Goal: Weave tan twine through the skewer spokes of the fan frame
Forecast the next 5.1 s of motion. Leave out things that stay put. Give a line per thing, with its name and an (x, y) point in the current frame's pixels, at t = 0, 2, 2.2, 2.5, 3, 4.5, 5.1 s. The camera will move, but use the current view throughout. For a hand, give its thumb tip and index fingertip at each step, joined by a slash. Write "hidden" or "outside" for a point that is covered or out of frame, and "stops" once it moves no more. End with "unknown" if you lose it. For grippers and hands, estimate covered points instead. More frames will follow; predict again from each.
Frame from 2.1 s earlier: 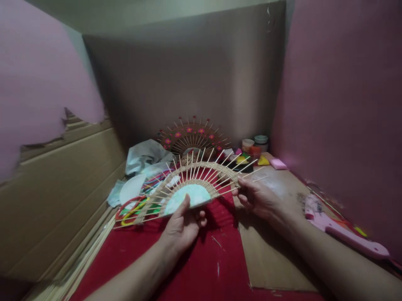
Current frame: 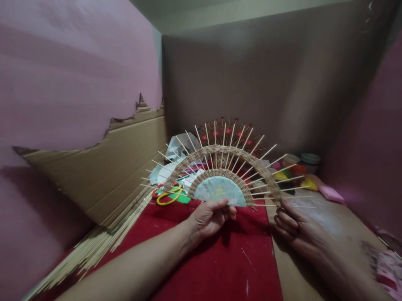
woven skewer fan frame: (218, 171) (224, 179) (224, 180) (225, 179) (225, 179) (227, 176) (230, 174)
left hand: (230, 201)/(230, 202) (177, 188)/(180, 186) (178, 190)/(182, 187) (178, 186)/(180, 185) (176, 183)/(176, 182) (202, 190)/(200, 193) (276, 197)/(277, 207)
right hand: (279, 201)/(290, 214) (278, 204)/(276, 206) (280, 205)/(278, 205) (278, 203)/(276, 207) (276, 201)/(277, 207) (280, 199)/(277, 215) (285, 200)/(278, 201)

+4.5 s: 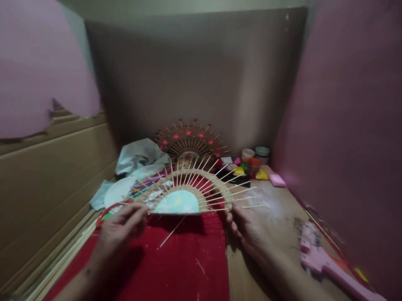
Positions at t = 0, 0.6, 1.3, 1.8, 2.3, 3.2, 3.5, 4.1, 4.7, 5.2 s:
woven skewer fan frame: (181, 187) (183, 186) (179, 185) (181, 186) (182, 188) (184, 192) (182, 192) (177, 201) (179, 200) (186, 202)
left hand: (152, 210)/(152, 212) (228, 201)/(230, 210) (232, 201)/(232, 203) (236, 207)/(234, 207) (239, 214)/(238, 211) (239, 221)/(236, 217) (240, 224)/(235, 220) (240, 245)/(234, 241) (239, 244)/(234, 238) (236, 244)/(232, 242)
right hand: (232, 202)/(230, 218) (232, 204)/(229, 205) (233, 207)/(232, 201) (238, 205)/(240, 209) (252, 213)/(256, 213) (276, 202)/(277, 201) (262, 203)/(263, 205) (261, 200)/(268, 206) (261, 199)/(267, 204) (236, 199)/(236, 201)

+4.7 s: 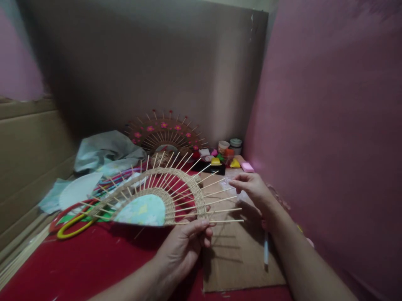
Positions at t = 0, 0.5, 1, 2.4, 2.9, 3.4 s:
left hand: (210, 223)/(205, 219) (205, 222)/(202, 221) (203, 217)/(200, 219) (204, 221)/(205, 222) (205, 221)/(206, 221) (203, 215)/(204, 216)
right hand: (229, 182)/(234, 187) (207, 185)/(208, 187) (209, 185)/(210, 188) unknown

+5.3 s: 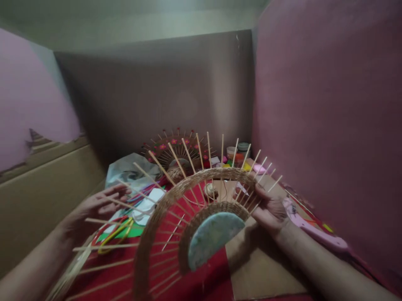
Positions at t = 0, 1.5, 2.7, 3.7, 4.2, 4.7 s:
woven skewer fan frame: (200, 213) (210, 224) (213, 227) (211, 229) (218, 223) (213, 227)
tan twine: (211, 191) (214, 184) (209, 176) (199, 198) (204, 197) (196, 196)
right hand: (252, 184)/(251, 177) (222, 183)/(211, 178) (226, 188)/(220, 191) (221, 195)/(218, 194) (213, 183)/(210, 183) (213, 190)/(205, 174)

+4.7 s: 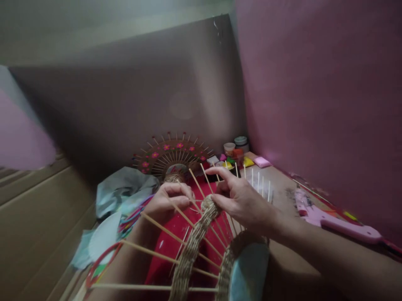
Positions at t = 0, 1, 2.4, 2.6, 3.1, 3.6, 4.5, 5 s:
woven skewer fan frame: (223, 244) (229, 252) (213, 245) (211, 246) (215, 247) (218, 243) (209, 245) (212, 246)
tan twine: (198, 206) (193, 191) (195, 215) (195, 215) (187, 211) (186, 182) (172, 204) (178, 199)
left hand: (192, 202)/(191, 203) (180, 183)/(178, 188) (191, 220)/(196, 216) (188, 221)/(196, 220) (176, 206)/(177, 209) (171, 157)/(169, 149) (156, 197)/(154, 205) (163, 190)/(158, 198)
right hand: (216, 197)/(203, 180) (219, 201)/(207, 192) (222, 193)/(216, 195) (224, 199)/(214, 190) (208, 213)/(201, 217) (210, 207)/(205, 213) (211, 206)/(203, 210) (214, 206)/(205, 209)

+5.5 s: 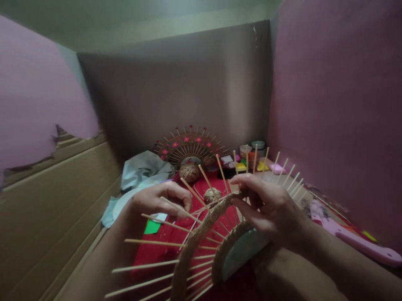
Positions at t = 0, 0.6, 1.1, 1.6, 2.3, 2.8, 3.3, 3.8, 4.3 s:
woven skewer fan frame: (227, 227) (221, 241) (222, 240) (223, 237) (220, 234) (213, 213) (209, 219) stops
tan twine: (201, 210) (201, 214) (191, 194) (187, 202) (210, 205) (207, 197) (206, 199) (181, 199) (171, 196)
left hand: (186, 218)/(184, 220) (185, 223)/(191, 230) (169, 181)/(172, 188) (169, 192)/(167, 196) (195, 216)/(211, 206) (207, 199)/(213, 199) (204, 202)/(212, 202) (168, 203)/(170, 204) (151, 192)/(149, 199)
right hand: (239, 199)/(230, 185) (227, 215)/(211, 192) (217, 210)/(215, 219) (219, 207)/(218, 215) (221, 202)/(220, 209) (222, 185)/(220, 188) (217, 200)/(204, 197) (209, 195)/(203, 201) (207, 194)/(204, 199)

